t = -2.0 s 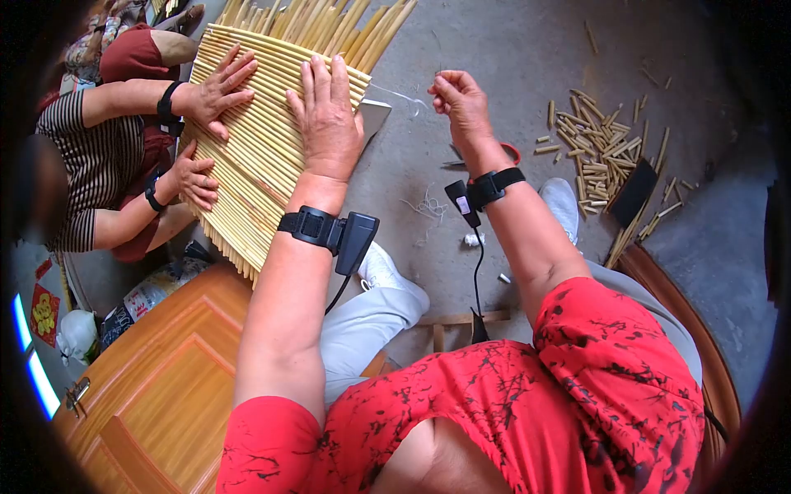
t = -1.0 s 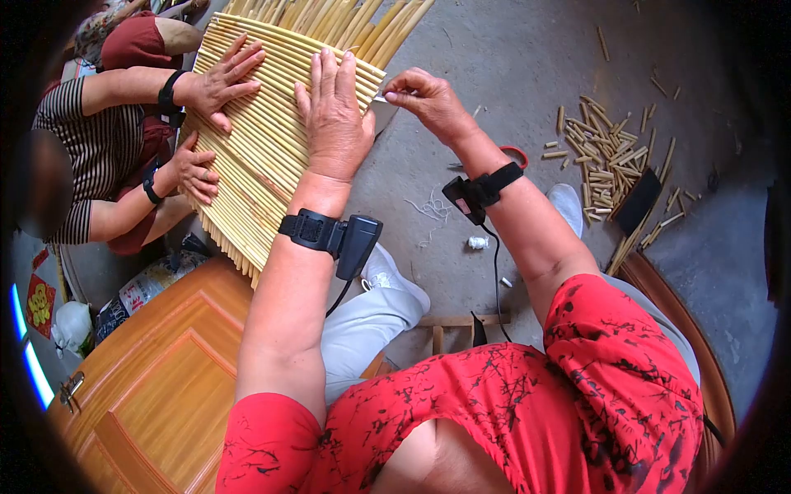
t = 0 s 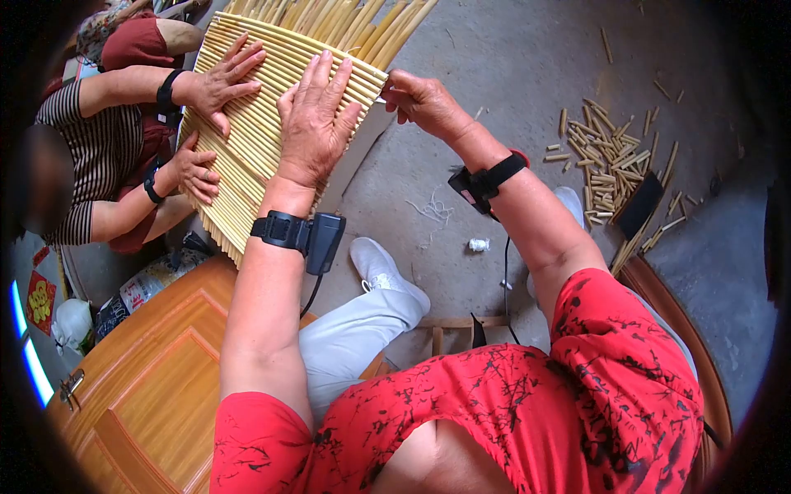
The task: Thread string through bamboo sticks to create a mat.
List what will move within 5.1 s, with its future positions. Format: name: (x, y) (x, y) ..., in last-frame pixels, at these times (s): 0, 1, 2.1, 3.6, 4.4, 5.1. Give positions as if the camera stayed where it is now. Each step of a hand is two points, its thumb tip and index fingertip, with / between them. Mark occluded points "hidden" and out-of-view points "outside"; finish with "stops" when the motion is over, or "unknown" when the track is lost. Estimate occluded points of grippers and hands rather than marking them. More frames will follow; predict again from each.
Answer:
white string with needle: (379, 100) (444, 72) (374, 100) (379, 98) (386, 92) hidden
bamboo stick mat: (267, 117) (267, 117) (267, 117) (267, 117) (271, 88) (270, 85)
left hand: (358, 105)/(348, 61) (368, 119)/(353, 63) unknown
right hand: (397, 107)/(381, 95) (513, 36)/(501, 33) (382, 88)/(387, 87) (386, 95)/(380, 91) (388, 87)/(383, 86) (379, 81)/(370, 80)

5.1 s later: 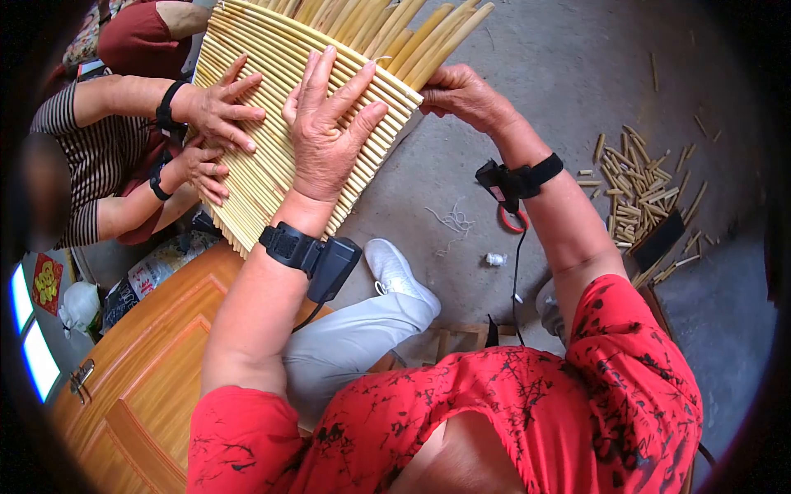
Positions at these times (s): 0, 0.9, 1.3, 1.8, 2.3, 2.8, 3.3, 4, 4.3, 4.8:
left hand: (384, 110)/(375, 72) (385, 109)/(378, 74) (384, 109)/(377, 75) (387, 111)/(378, 77) (383, 109)/(377, 74) (393, 84)/(381, 47) (392, 90)/(401, 39) (390, 90)/(404, 40) (385, 106)/(396, 41) unknown
right hand: (411, 95)/(400, 90) (410, 104)/(406, 105) (410, 104)/(407, 106) (411, 104)/(407, 107) (411, 104)/(406, 108) (412, 102)/(402, 102) (410, 101)/(399, 96) (410, 104)/(397, 100) (412, 105)/(399, 99) (413, 104)/(399, 92)

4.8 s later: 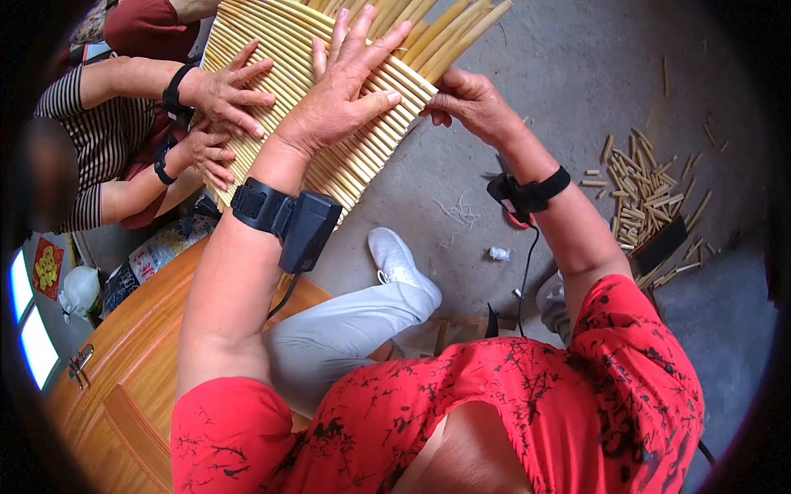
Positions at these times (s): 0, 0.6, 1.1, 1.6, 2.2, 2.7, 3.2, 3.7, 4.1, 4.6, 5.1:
bamboo stick mat: (294, 86) (295, 83) (292, 85) (293, 85) (293, 86) (293, 87) (279, 106) (276, 121) (291, 107) (287, 110) (286, 113)
right hand: (426, 96)/(412, 83) (426, 91)/(415, 66) (422, 93)/(407, 86) (422, 94)/(406, 77) (424, 91)/(410, 72) (423, 94)/(407, 84) (419, 105)/(414, 93) (413, 102)/(413, 91) (415, 99)/(420, 94) (410, 101)/(421, 93) (411, 100)/(423, 99)

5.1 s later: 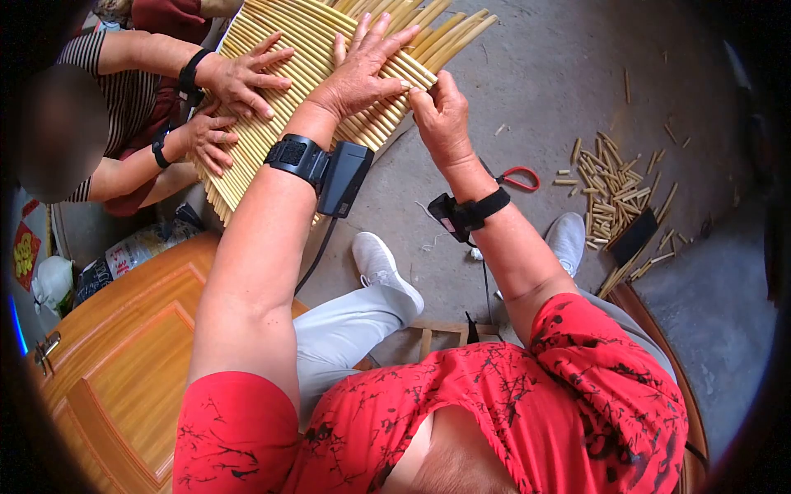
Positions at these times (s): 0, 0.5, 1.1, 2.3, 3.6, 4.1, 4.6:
bamboo stick mat: (311, 84) (300, 100) (287, 101) stops
left hand: (407, 88)/(419, 31) (369, 63)/(367, 19) (423, 97)/(385, 40) (386, 90)/(352, 34) (316, 34)/(297, 11) (316, 32)/(294, 11) (298, 44)/(283, 21)
right hand: (413, 89)/(423, 91) (481, 31)/(480, 19) (420, 80)/(408, 61) (402, 73)/(394, 68) (382, 78)/(352, 64) (378, 78)/(350, 68) (378, 82)/(352, 75)

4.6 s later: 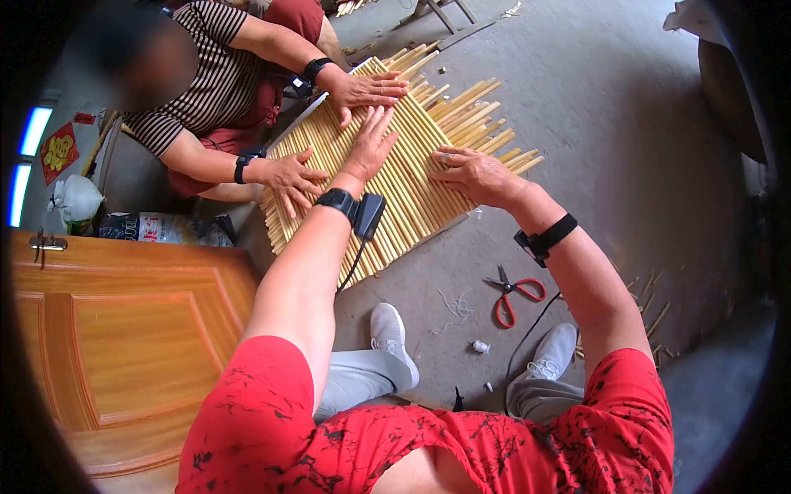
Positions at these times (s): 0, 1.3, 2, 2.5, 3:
left hand: (397, 134)/(390, 109) (441, 201)/(447, 165) (465, 208)/(464, 174) (469, 205)/(461, 171) (473, 207)/(461, 172)
right hand: (448, 185)/(431, 174) (469, 189)/(465, 183) (470, 200)/(468, 193) (463, 200)/(460, 191) (469, 197)/(470, 193)

